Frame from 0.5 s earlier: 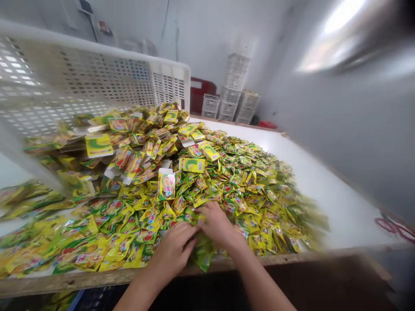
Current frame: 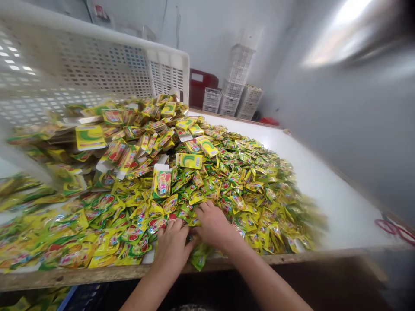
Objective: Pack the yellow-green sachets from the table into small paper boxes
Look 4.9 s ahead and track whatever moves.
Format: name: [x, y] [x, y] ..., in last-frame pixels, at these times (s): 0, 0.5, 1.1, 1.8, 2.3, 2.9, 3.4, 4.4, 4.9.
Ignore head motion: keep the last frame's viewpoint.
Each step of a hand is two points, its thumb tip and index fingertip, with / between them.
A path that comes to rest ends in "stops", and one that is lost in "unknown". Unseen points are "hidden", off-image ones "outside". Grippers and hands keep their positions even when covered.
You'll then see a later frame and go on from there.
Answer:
small yellow paper box: [161, 181] [161, 181] [161, 181] [162, 207] [171, 230] [182, 239] [186, 238] [184, 242] hidden
yellow-green sachet: [193, 218] [207, 221] [196, 221] [191, 189] [172, 224] hidden hidden hidden hidden
left hand: [195, 236]/[192, 235] [198, 236]/[195, 231] [191, 225]/[190, 218] [154, 210]/[154, 205] [168, 230]/[162, 220] [178, 231]/[178, 227] [182, 226]/[181, 217] [181, 240]/[184, 228] unknown
right hand: [194, 225]/[196, 214] [215, 214]/[212, 210] [195, 227]/[195, 225] [190, 194]/[190, 188] [190, 222]/[191, 213] [189, 224]/[189, 226] [194, 216]/[194, 220] [192, 233]/[189, 228] [217, 210]/[215, 210]

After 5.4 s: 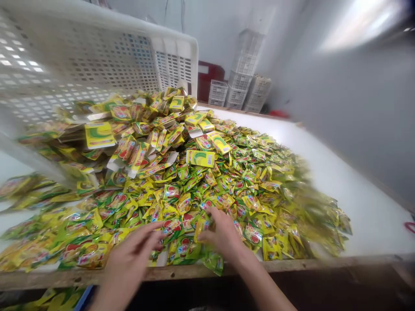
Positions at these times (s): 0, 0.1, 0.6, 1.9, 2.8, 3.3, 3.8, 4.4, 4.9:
small yellow paper box: [200, 159] [200, 159] [200, 159] [185, 196] [201, 235] [209, 243] [202, 245] [202, 246] hidden
yellow-green sachet: [203, 229] [204, 224] [204, 218] [235, 198] hidden hidden hidden hidden hidden
left hand: [162, 232]/[163, 223] [193, 223]/[195, 217] [200, 222]/[200, 225] [190, 199]/[180, 189] [201, 244]/[201, 234] [209, 251]/[209, 237] [198, 240]/[200, 226] [197, 251]/[205, 240] unknown
right hand: [201, 233]/[206, 213] [204, 232]/[208, 214] [202, 226]/[207, 216] [228, 202]/[225, 197] [218, 236]/[211, 239] [216, 242]/[212, 247] [210, 236]/[206, 231] [213, 245]/[207, 240] [205, 227]/[195, 222]

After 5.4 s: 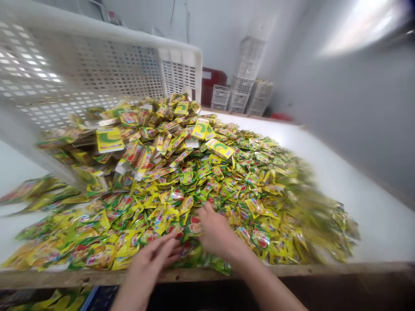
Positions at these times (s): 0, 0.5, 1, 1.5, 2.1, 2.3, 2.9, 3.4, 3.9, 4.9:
small yellow paper box: [193, 227] [193, 227] [198, 219] [192, 223] [211, 219] [211, 229] [202, 231] [202, 237] [207, 236] [208, 241]
yellow-green sachet: hidden [222, 216] [212, 213] [212, 213] [212, 203] [211, 206] hidden hidden hidden hidden
right hand: [202, 232]/[197, 220] [226, 220]/[224, 213] [215, 210]/[219, 206] [211, 215]/[216, 209] [219, 207]/[210, 202] [219, 220]/[210, 216] [204, 229]/[205, 234] [204, 241]/[203, 247] [216, 230]/[215, 223] [215, 241]/[208, 236]

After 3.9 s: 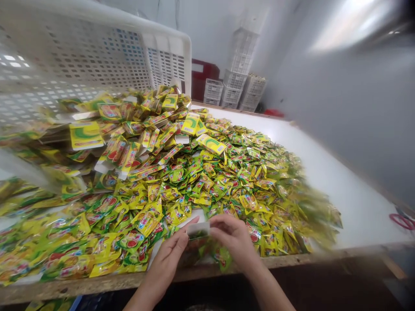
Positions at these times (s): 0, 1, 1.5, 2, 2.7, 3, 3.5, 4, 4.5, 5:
small yellow paper box: [150, 219] [150, 219] [150, 219] [150, 219] [149, 233] [139, 241] [118, 244] [113, 251] [111, 260] [115, 254]
left hand: [191, 236]/[198, 220] [192, 247]/[200, 236] unknown
right hand: [207, 230]/[206, 223] [207, 241]/[199, 237] [199, 210]/[194, 200] [186, 219]/[194, 199] [213, 230]/[206, 228] [194, 218]/[197, 208] [173, 207]/[177, 203] unknown

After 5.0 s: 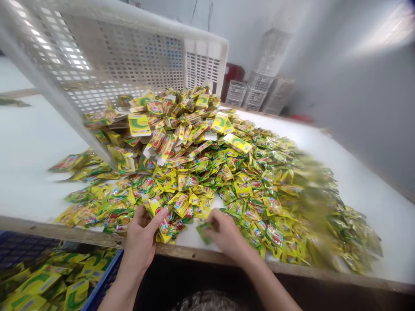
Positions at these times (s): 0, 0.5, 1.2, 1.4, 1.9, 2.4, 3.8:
small yellow paper box: [160, 220] [165, 220] [208, 225] [214, 224] [216, 230] stops
yellow-green sachet: [206, 232] [210, 216] [233, 192] [226, 198] [227, 215] [218, 218] hidden
left hand: [167, 210]/[159, 199] [182, 219]/[169, 204] [214, 220]/[216, 209] [226, 219]/[224, 207] [227, 228]/[228, 219] [221, 224]/[224, 223] [224, 229]/[224, 217]
right hand: [206, 231]/[207, 225] [212, 217]/[213, 211] [232, 199]/[230, 193] [230, 205]/[225, 196] [228, 221]/[226, 215] [223, 219]/[225, 217] [231, 227]/[227, 228]

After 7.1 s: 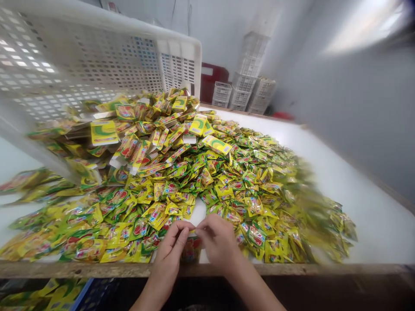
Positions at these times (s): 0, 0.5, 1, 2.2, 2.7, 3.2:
left hand: [190, 230]/[194, 230] [191, 238]/[194, 231] [191, 242]/[191, 223] [193, 248]/[199, 241] unknown
right hand: [200, 231]/[199, 235] [203, 241]/[199, 233] [202, 233]/[200, 236] [207, 245]/[200, 241] [270, 218]/[261, 206] [253, 210]/[254, 195]

